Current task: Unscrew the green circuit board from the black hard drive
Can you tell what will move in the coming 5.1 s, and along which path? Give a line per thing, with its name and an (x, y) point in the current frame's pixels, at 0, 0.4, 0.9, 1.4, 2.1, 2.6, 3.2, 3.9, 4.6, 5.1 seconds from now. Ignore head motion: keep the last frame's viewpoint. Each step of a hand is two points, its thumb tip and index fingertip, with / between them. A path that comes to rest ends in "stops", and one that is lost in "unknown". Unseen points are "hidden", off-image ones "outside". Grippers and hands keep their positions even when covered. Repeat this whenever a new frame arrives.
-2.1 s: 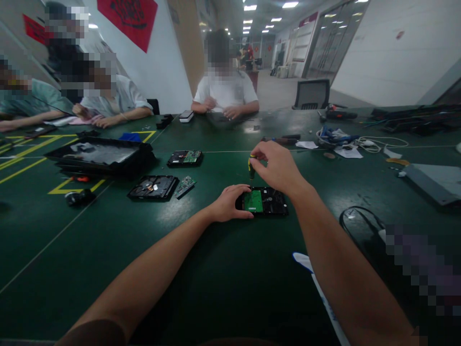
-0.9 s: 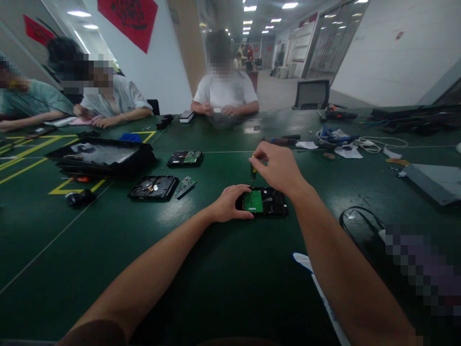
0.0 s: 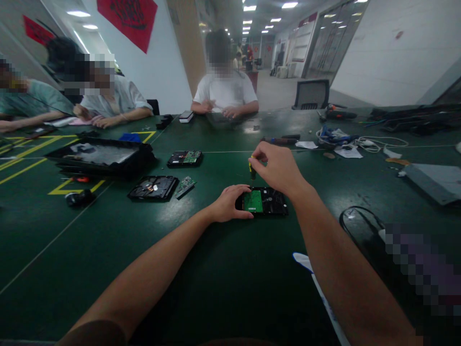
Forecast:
right hand: (252, 159)/(254, 159) (252, 159)/(254, 158) (251, 159)/(254, 160) (249, 162)/(253, 159) (248, 159)/(246, 163) (248, 156)/(245, 163) (249, 156)/(246, 162) (245, 157)/(249, 169) (253, 169)/(250, 166) (254, 171)/(250, 167)

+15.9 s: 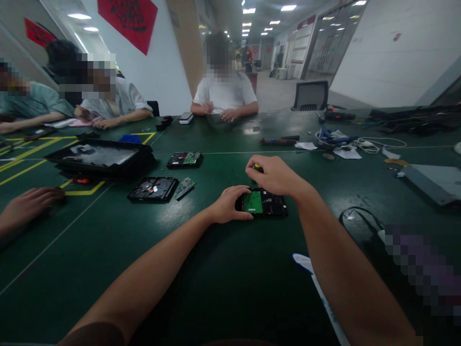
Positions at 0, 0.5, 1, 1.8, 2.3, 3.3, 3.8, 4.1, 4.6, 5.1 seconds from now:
green and yellow screwdriver: (257, 173) (258, 173) (258, 173) (254, 174) (257, 173) (256, 173) (255, 172) (254, 172) (258, 165) (294, 135)
right hand: (248, 169)/(248, 173) (248, 166)/(252, 172) (250, 172)/(254, 173) (243, 167)/(252, 176) (248, 171)/(249, 173) (242, 166)/(244, 174) (244, 164)/(247, 167) (243, 170)/(247, 171) (248, 157)/(256, 161) (298, 105)/(298, 117)

